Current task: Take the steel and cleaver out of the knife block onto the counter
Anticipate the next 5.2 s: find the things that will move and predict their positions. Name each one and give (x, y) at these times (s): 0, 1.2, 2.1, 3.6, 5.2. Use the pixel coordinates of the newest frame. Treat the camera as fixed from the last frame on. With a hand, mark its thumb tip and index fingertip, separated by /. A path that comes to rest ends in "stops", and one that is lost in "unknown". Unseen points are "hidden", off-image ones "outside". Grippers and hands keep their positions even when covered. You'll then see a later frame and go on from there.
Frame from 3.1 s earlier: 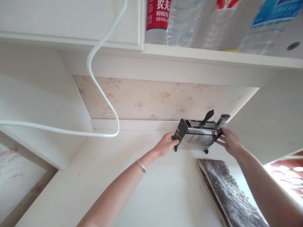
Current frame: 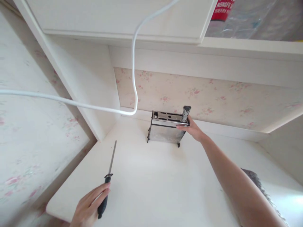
black and silver knife block: (166, 128) (172, 122) stops
black-handled honing steel: (108, 178) (115, 170) (112, 171) (112, 171) (110, 170)
steel cleaver with dark handle: (185, 117) (190, 106) (222, 103) (131, 170) (128, 170)
left hand: (101, 197)/(109, 192) (108, 190)/(116, 183) (108, 188)/(112, 185) (109, 180)/(107, 174) (103, 176)/(100, 172)
right hand: (178, 127)/(182, 113) (187, 103)/(188, 106) (236, 105)/(242, 94) (131, 193)/(122, 194) (134, 193)/(128, 186)

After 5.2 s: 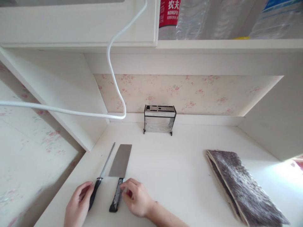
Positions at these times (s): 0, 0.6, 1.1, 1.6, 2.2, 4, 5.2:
black and silver knife block: (159, 120) (159, 120) (159, 120) (159, 120) (141, 120) (133, 118) (133, 118)
folded gray-brown towel: (240, 188) (240, 188) (240, 188) (240, 188) (240, 188) (221, 181) (141, 171)
right hand: (126, 197)/(119, 190) (130, 200)/(126, 198) (137, 200)/(139, 199) (176, 120)/(179, 118) (149, 110)/(152, 108) (222, 173)/(224, 177) (155, 168)/(162, 155)

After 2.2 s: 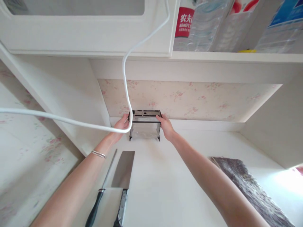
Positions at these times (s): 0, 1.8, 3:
black and silver knife block: (145, 125) (137, 123) (137, 123)
folded gray-brown towel: (251, 189) (231, 192) (149, 183)
left hand: (126, 114)/(130, 114) (86, 189)/(86, 186) (104, 190)/(102, 180)
right hand: (155, 116)/(157, 114) (231, 182)/(232, 187) (162, 178)/(168, 163)

